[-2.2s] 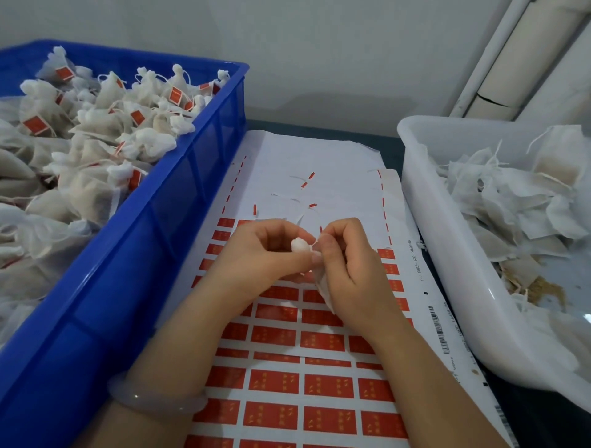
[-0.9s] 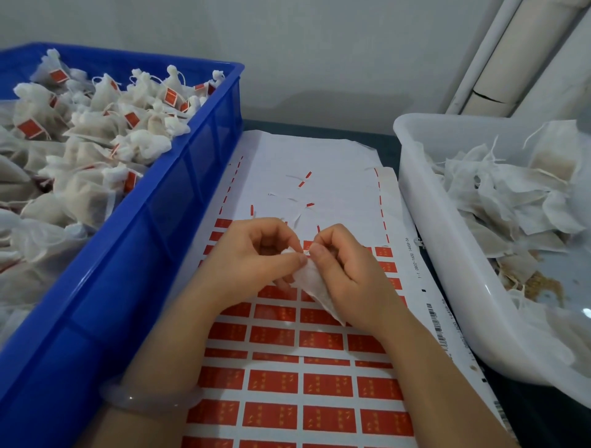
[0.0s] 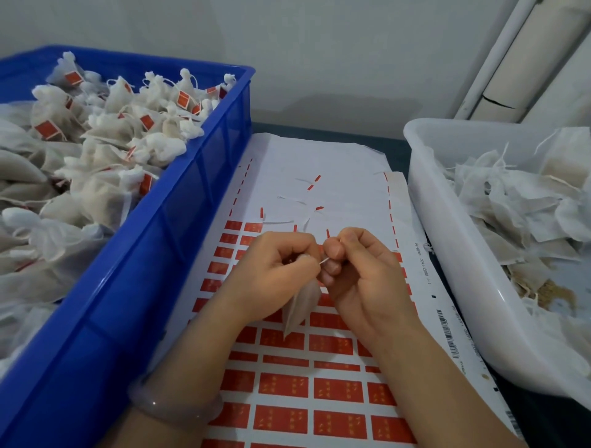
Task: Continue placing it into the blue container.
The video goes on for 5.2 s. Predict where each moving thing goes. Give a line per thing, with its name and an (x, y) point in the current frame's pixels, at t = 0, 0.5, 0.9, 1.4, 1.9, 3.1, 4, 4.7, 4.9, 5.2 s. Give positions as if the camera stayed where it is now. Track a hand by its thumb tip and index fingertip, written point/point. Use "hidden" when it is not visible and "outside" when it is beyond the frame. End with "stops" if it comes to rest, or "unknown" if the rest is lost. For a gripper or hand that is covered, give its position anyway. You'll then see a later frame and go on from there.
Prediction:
white drawstring tea bag: (301, 302) (301, 308) (276, 334) (276, 337) (278, 335) (279, 334) (282, 336) stops
left hand: (316, 256)/(317, 276) (330, 257)/(339, 270) (329, 303)/(334, 310) (327, 298)/(327, 307) (327, 298)/(327, 304) (328, 296)/(327, 304) stops
right hand: (336, 230)/(338, 244) (343, 224)/(335, 233) (281, 206)/(269, 203) (278, 207)/(270, 200) (263, 196)/(261, 188) (254, 214)/(255, 222) (240, 218)/(250, 198) (246, 216)/(261, 208) (236, 215)/(250, 221) (244, 204)/(247, 216)

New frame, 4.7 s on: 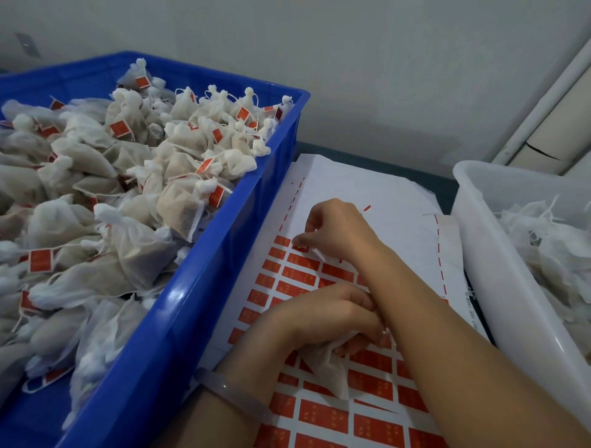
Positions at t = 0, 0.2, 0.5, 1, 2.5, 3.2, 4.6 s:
white drawstring tea bag: (327, 365) (327, 365) (328, 364) (328, 363) (365, 327) (372, 339) (382, 336)
small red sticker label: (300, 247) (298, 246) (296, 236) (314, 208) (400, 282) (392, 280) (407, 269)
left hand: (378, 331)/(381, 345) (379, 333)/(385, 344) (379, 330)/(379, 342) (379, 326)/(379, 340) (379, 272)/(396, 261) (398, 301)/(419, 256) (403, 275)/(400, 253)
right hand: (290, 233)/(305, 228) (282, 231)/(293, 239) (291, 223)/(293, 235) (314, 196)/(307, 206) (407, 277)/(398, 285) (396, 277)/(390, 276) (413, 275)/(402, 254)

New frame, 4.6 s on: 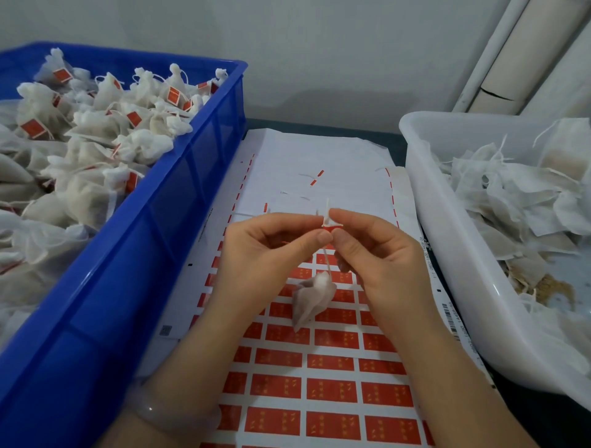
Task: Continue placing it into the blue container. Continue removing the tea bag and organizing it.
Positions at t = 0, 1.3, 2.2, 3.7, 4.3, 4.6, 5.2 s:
white drawstring tea bag: (312, 298) (314, 298) (314, 299) (126, 136) stops
white drawstring tea bag: hidden hidden hidden hidden (486, 237) (490, 232) (496, 227)
left hand: (329, 234)/(327, 212) (324, 231)/(324, 220) (321, 231)/(327, 236) (327, 266)/(324, 239) stops
right hand: (339, 232)/(330, 213) (339, 231)/(337, 223) (338, 235)/(326, 223) (302, 109)/(302, 106) (468, 258)/(465, 233) (484, 225)/(486, 222) (480, 224)/(479, 212)

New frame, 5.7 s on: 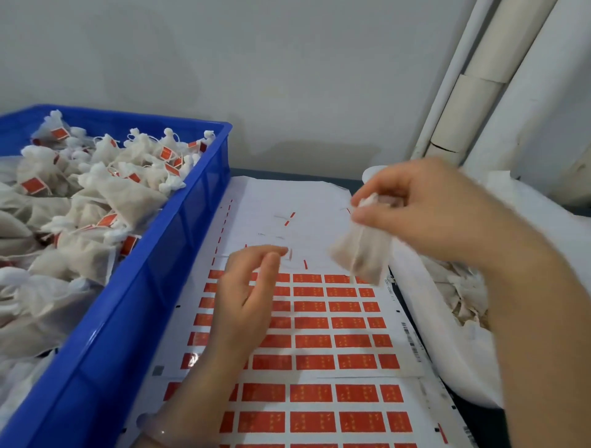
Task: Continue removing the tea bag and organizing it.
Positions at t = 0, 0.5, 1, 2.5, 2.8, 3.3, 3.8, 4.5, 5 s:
white drawstring tea bag: (364, 246) (297, 296) (296, 295) (280, 309) (302, 288) (496, 225) (485, 225) (472, 225) (472, 225)
white drawstring tea bag: hidden hidden hidden hidden hidden hidden (452, 260) (416, 187) (290, 276)
left hand: (282, 253)/(291, 250) (296, 277)/(296, 263) (284, 271)/(289, 268) (260, 255)/(269, 261) (262, 256)/(273, 258) (270, 262)/(276, 256) (277, 267)/(283, 264) (285, 257)/(289, 254) (276, 263)/(277, 249)
right hand: (345, 209)/(347, 209) (295, 274)/(298, 252) (300, 269)/(297, 250) (279, 280)/(277, 278) (297, 258)/(294, 260) (513, 191)/(494, 186) (440, 258)/(458, 235) (418, 171)/(419, 174) (302, 257)/(292, 265)

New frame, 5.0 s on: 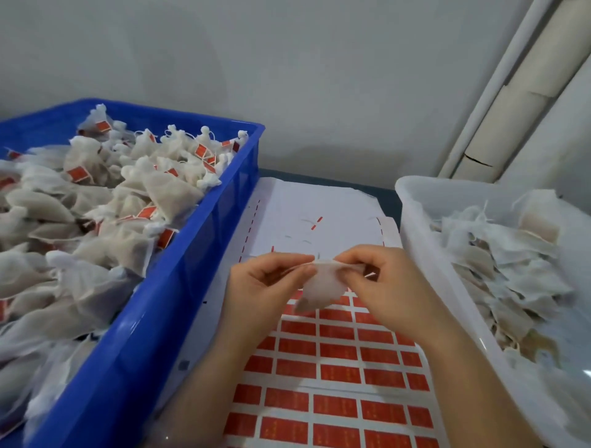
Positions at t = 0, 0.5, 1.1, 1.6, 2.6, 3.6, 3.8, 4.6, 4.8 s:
white drawstring tea bag: (323, 284) (333, 316) (329, 317) (327, 303) (320, 303) (315, 316) (327, 327) (329, 323) (341, 345)
left hand: (311, 270)/(312, 255) (325, 275)/(334, 268) (345, 288)/(356, 298) (341, 294)/(339, 270) (331, 295)/(336, 282) (315, 276)/(327, 279) (327, 290)/(335, 296) (324, 285)/(335, 295) (350, 302)/(345, 313)
right hand: (334, 265)/(326, 273) (324, 280)/(324, 264) (334, 278)/(334, 269) (349, 267)/(335, 270) (328, 288)/(321, 290) (322, 288)/(317, 277) (330, 283)/(323, 279) (349, 279)/(347, 277) (338, 279)/(340, 282)

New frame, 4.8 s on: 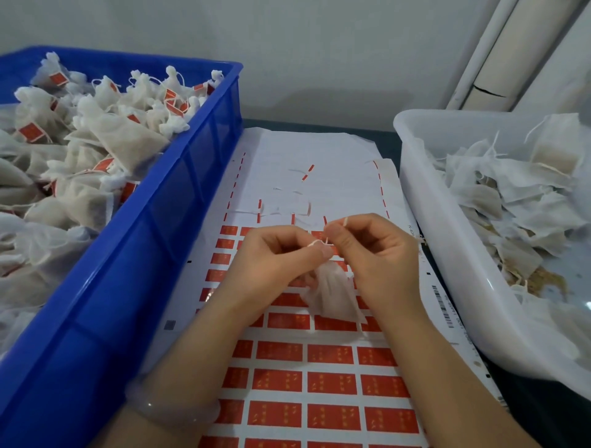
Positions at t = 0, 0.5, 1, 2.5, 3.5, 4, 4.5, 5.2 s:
white drawstring tea bag: (331, 292) (317, 280) (321, 283) (323, 279) (309, 282) (310, 283) (307, 289) (261, 267)
left hand: (340, 246)/(335, 259) (322, 237)/(327, 245) (322, 237)/(334, 241) (323, 238)/(334, 230) (313, 241)/(323, 240) (317, 245)/(326, 245) (317, 240)/(318, 258) (279, 219)/(285, 234)
right hand: (326, 223)/(328, 225) (318, 234)/(299, 231) (318, 238)/(312, 238) (334, 237)/(332, 242) (314, 237)/(313, 234) (331, 232)/(329, 235) (342, 223)/(343, 229) (385, 225)/(385, 209)

